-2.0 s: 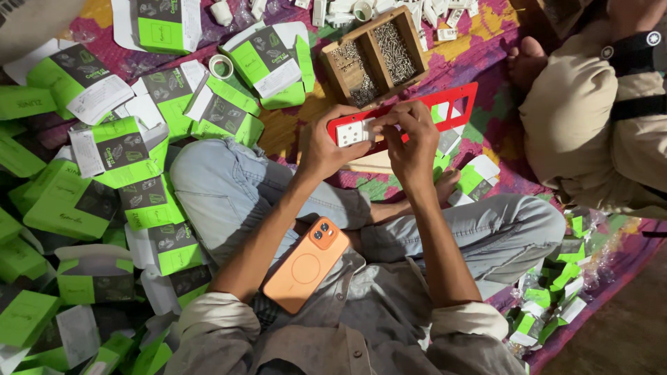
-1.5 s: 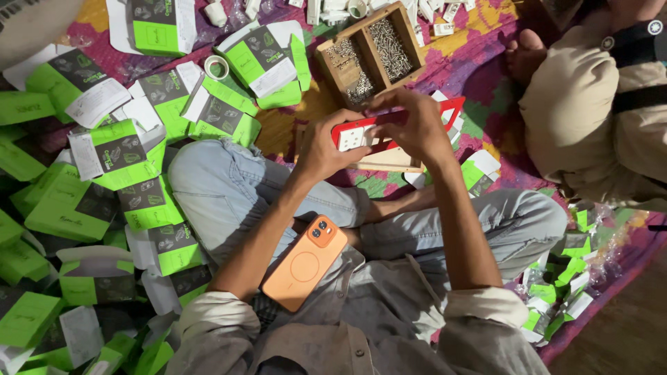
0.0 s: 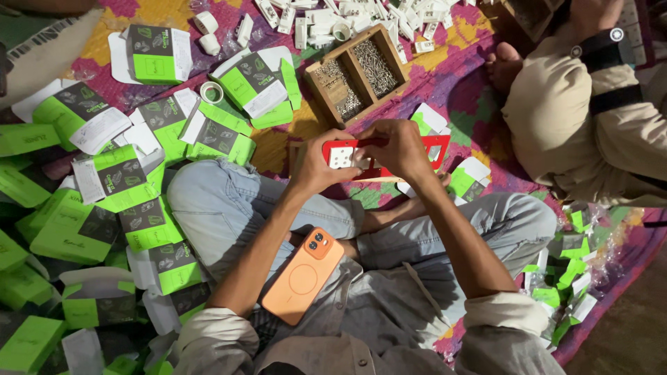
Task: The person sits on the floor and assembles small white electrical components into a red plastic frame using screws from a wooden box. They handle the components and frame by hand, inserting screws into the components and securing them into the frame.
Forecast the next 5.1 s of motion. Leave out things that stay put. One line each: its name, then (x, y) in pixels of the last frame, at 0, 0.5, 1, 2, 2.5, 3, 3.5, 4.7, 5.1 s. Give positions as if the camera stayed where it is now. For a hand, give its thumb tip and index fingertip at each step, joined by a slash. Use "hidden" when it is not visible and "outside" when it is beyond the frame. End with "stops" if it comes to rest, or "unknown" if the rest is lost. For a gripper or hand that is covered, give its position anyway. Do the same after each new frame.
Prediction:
red plastic frame with white socket and switch: (387, 154) (384, 154) (379, 151) (385, 170) (385, 169) (387, 167) (386, 167) (384, 152) (385, 150)
right hand: (366, 149)/(364, 137) (363, 144)/(361, 136) (360, 145)/(361, 137) (396, 82)/(397, 80) (374, 39)/(367, 31) (373, 49)/(372, 37) (381, 68)/(374, 63) (385, 132)/(382, 127) (371, 145)/(368, 142)

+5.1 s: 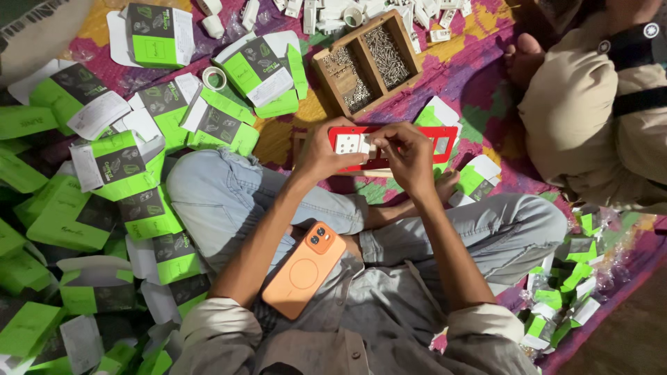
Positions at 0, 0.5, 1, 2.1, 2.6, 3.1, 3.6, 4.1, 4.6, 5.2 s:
red plastic frame with white socket and switch: (393, 146) (391, 147) (392, 152) (395, 162) (389, 163) (392, 164) (388, 164) (383, 161) (385, 162) (389, 172)
left hand: (365, 157)/(356, 135) (366, 159)/(359, 137) (367, 165)/(361, 141) (367, 171)/(361, 146) (367, 174)/(360, 147) (368, 174)/(360, 143) (367, 176)/(365, 138) (361, 171)/(348, 144) (363, 169)/(348, 145) (359, 174)/(352, 149)
right hand: (379, 140)/(375, 137) (380, 146)/(374, 138) (380, 149)/(376, 142) (373, 101)/(371, 125) (368, 104)/(370, 131) (387, 94)/(370, 123) (363, 96)/(363, 127) (372, 110)/(371, 124) (362, 148)/(366, 145) (393, 134)/(388, 129)

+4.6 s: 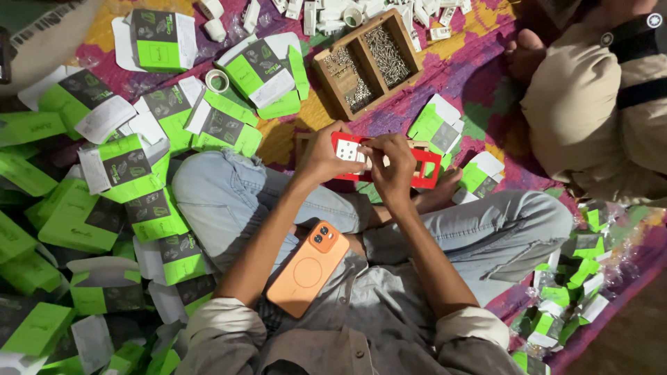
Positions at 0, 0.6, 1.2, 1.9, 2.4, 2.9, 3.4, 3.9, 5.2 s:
right hand: (364, 147)/(367, 144) (394, 132)/(389, 128) (408, 75)/(401, 66) (400, 76)/(398, 78) (397, 106)/(398, 103) (386, 155)/(382, 147) (384, 153)/(380, 150) (380, 152)/(376, 149) (372, 105)/(365, 129)

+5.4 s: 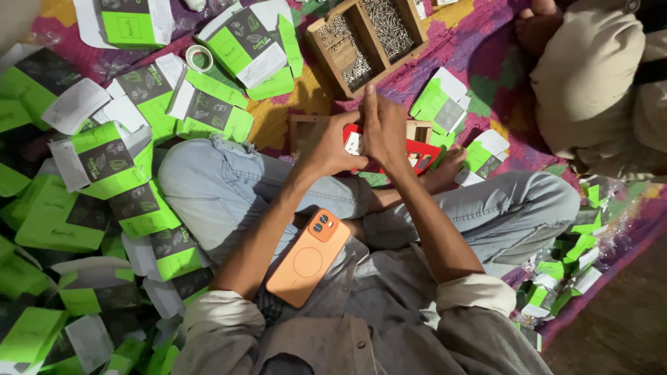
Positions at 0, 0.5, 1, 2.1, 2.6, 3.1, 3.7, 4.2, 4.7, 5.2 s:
red plastic frame with white socket and switch: (392, 149) (393, 152) (391, 153) (380, 150) (414, 169) (484, 233) (549, 279) (561, 289) (574, 301) (572, 301)
left hand: (366, 160)/(361, 131) (367, 161)/(360, 132) (361, 164)/(362, 121) (363, 158)/(348, 132) (382, 182)/(367, 158) (437, 275)/(435, 270) outside outside outside outside
right hand: (370, 87)/(364, 114) (371, 91)/(363, 114) (380, 75)/(356, 106) (391, 108)/(381, 117) (386, 171)/(392, 150) (437, 264)/(457, 247) (525, 288)/(522, 272) (519, 299)/(519, 306) (526, 311)/(529, 318) (526, 310)/(528, 317)

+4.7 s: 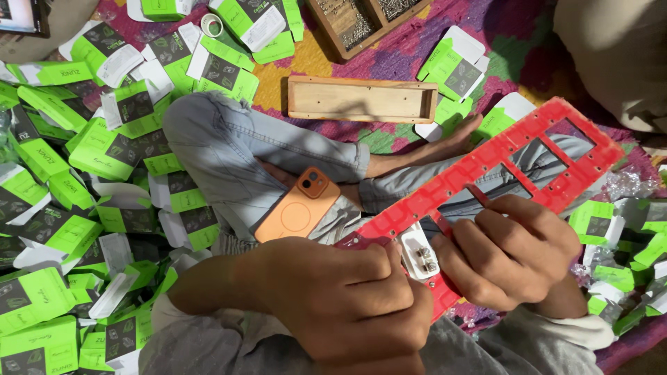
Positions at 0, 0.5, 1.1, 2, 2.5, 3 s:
red plastic frame with white socket and switch: (474, 203) (472, 203) (469, 204) (396, 167) (376, 169) (420, 208)
left hand: (407, 324)/(386, 312) (403, 325)/(383, 312) (400, 303)/(381, 300) (362, 167)/(309, 89) (370, 216)/(358, 147) (349, 207)/(361, 146)
right hand: (445, 230)/(440, 232) (444, 227)/(439, 230) (437, 229)/(435, 220) (386, 146)/(393, 123) (380, 141)/(372, 130) (387, 164)/(376, 169)

